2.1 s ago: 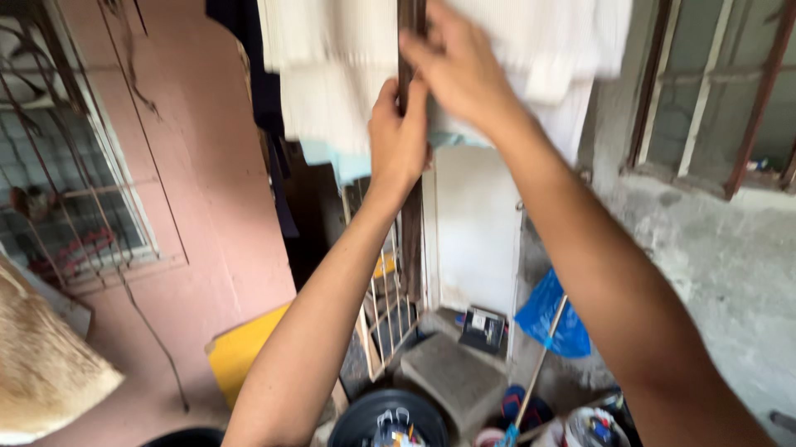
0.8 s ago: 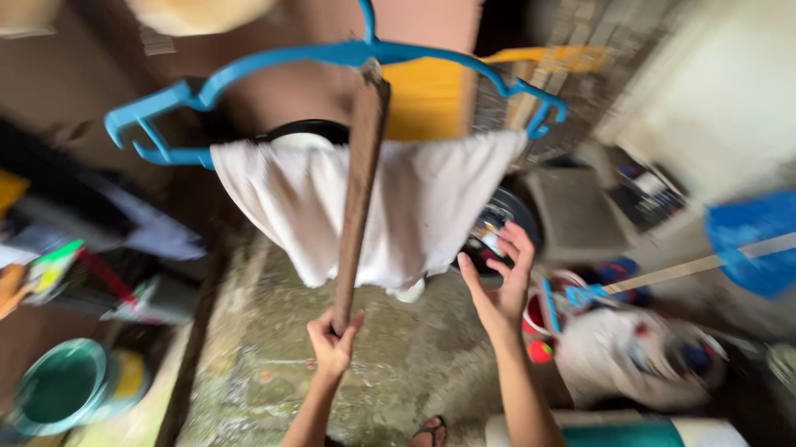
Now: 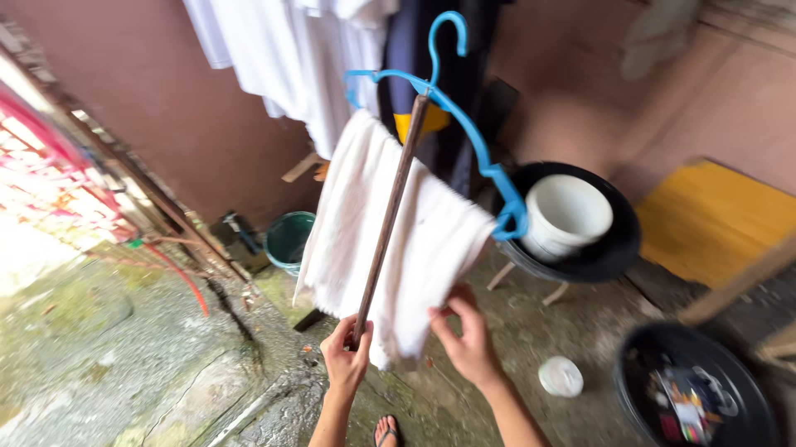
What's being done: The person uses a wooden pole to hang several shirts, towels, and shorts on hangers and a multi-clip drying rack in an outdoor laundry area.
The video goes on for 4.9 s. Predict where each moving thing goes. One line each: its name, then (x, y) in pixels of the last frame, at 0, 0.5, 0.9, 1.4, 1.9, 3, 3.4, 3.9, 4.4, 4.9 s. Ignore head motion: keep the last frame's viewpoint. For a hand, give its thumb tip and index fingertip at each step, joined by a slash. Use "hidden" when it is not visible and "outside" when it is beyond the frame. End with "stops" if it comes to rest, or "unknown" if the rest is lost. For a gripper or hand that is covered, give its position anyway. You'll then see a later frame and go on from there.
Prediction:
wooden pole with hook: (389, 223) (274, 202) (228, 187) (198, 187) (158, 193) (65, 122) outside outside outside (208, 59)
white towel on blue hanger: (398, 236) (309, 147) (277, 185) (284, 218) (247, 170) (177, 51) outside outside outside outside
left hand: (369, 322)/(363, 316) (296, 306)/(293, 310) (259, 283)/(257, 292) (244, 288)/(237, 303) (176, 286)/(171, 293) (134, 211)/(135, 216) (131, 82)/(126, 99) outside/(139, 14) (161, 29)/(156, 51) (193, 165)/(190, 175)
right hand: (431, 308)/(432, 303) (345, 217)/(335, 213) (273, 179)/(270, 136) (182, 148)/(178, 93) (155, 72)/(150, 56) outside outside outside outside (200, 151)/(198, 148)

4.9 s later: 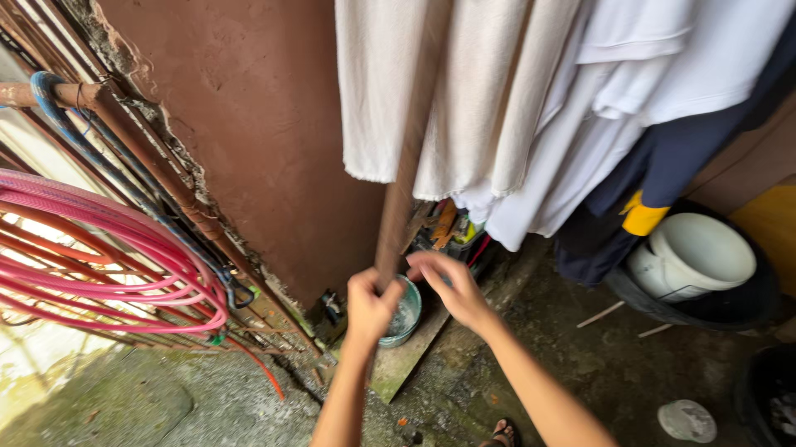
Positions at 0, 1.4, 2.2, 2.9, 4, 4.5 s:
wooden pole with hook: (408, 161) outside hidden hidden hidden hidden
left hand: (401, 282)/(396, 293) outside unknown
right hand: (422, 269)/(410, 263) outside unknown

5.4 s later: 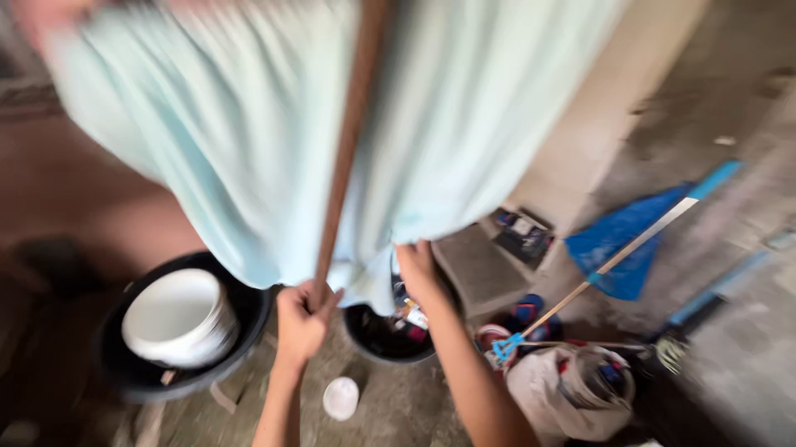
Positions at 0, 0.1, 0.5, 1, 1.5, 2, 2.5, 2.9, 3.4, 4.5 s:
wooden pole with hook: (351, 137) (376, 182) (339, 338) outside outside outside hidden hidden hidden hidden
light blue cloth on pink hanger: (342, 124) (368, 193) (359, 317) outside outside outside outside outside outside hidden
left hand: (333, 296)/(324, 306) (335, 338)/(326, 351) outside outside outside outside unknown
right hand: (393, 241)/(406, 225) (377, 273)/(385, 260) (358, 414)/(358, 397) outside outside outside outside unknown

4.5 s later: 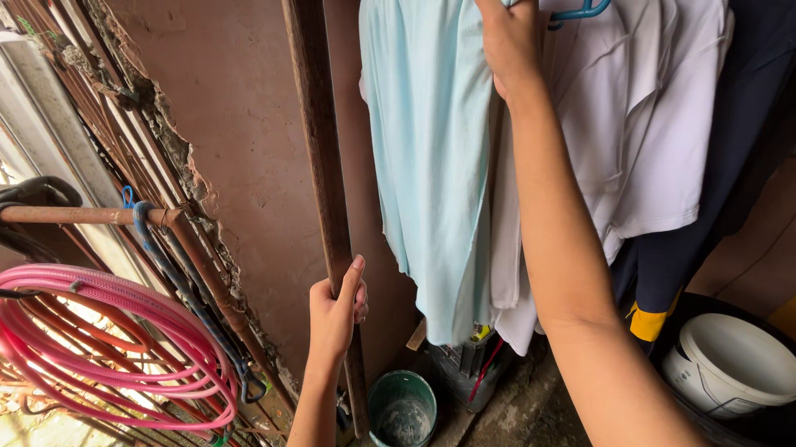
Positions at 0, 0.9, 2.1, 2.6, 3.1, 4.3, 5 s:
wooden pole with hook: (326, 174) (331, 234) outside outside outside hidden hidden
light blue cloth on pink hanger: (429, 137) (455, 297) (455, 297) (455, 297) hidden hidden hidden
left hand: (359, 260)/(355, 298) (365, 290)/(365, 324) outside outside outside outside unknown
right hand: outside/(487, 14) (447, 264)/(476, 242) outside outside outside unknown

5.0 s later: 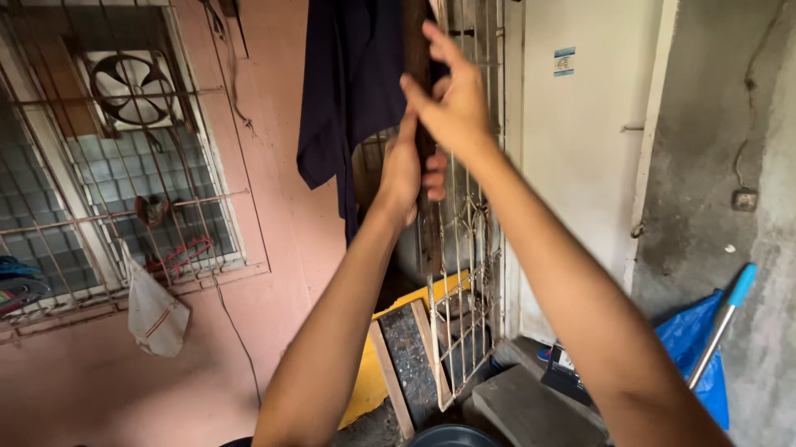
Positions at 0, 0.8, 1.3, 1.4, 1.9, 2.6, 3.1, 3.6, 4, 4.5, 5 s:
wooden pole with hook: (420, 87) (396, 33) (393, 30) (396, 32) (401, 23) (402, 5) (376, 87) (398, 213) (428, 290) outside outside
red clip hangers with small garments: (354, 68) (310, 39) (329, 35) (334, 31) (335, 34) (335, 34) (330, 92) (428, 193) (432, 305) outside outside
left hand: (407, 105)/(434, 144) (390, 46)/(407, 87) (387, 45)/(409, 79) (389, 43)/(411, 79) (395, 17)/(409, 59) (397, 14)/(412, 56) (393, 142)/(399, 163) (396, 327)/(395, 340) outside outside outside
right hand: (408, 76)/(431, 12) (391, 20)/outside (389, 17)/outside (386, 9)/outside outside outside (366, 98)/(383, 70) (373, 262)/(375, 266) (405, 407)/(407, 408) outside outside

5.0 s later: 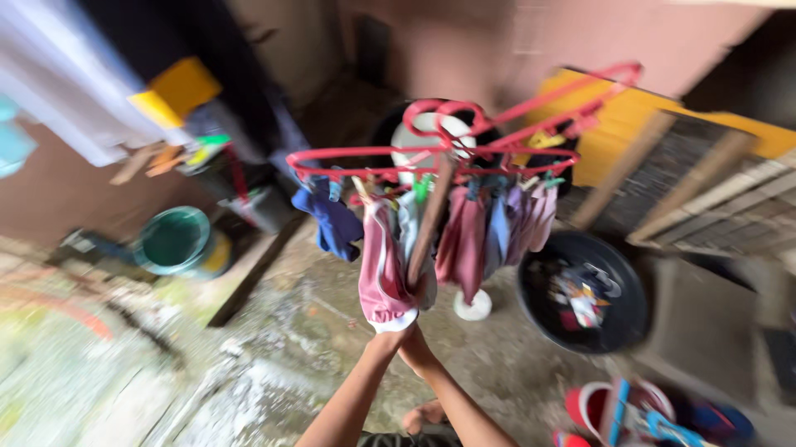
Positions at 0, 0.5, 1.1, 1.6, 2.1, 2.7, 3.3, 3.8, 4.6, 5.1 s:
wooden pole with hook: (427, 230) (251, 257) (134, 278) (19, 259) (52, 237) outside outside outside outside (30, 285)
red clip hangers with small garments: (435, 217) (267, 239) (103, 250) outside outside outside outside outside outside (46, 339)
left hand: (417, 295)/(414, 277) (246, 312)/(233, 298) (135, 316)/(125, 303) (34, 303)/outside (63, 287)/(47, 278) outside outside outside outside (43, 335)/(52, 332)
right hand: (389, 321)/(402, 295) (278, 350)/(275, 341) (69, 197)/(32, 115) outside outside outside outside outside (23, 271)/(16, 256) (86, 289)/(74, 281)

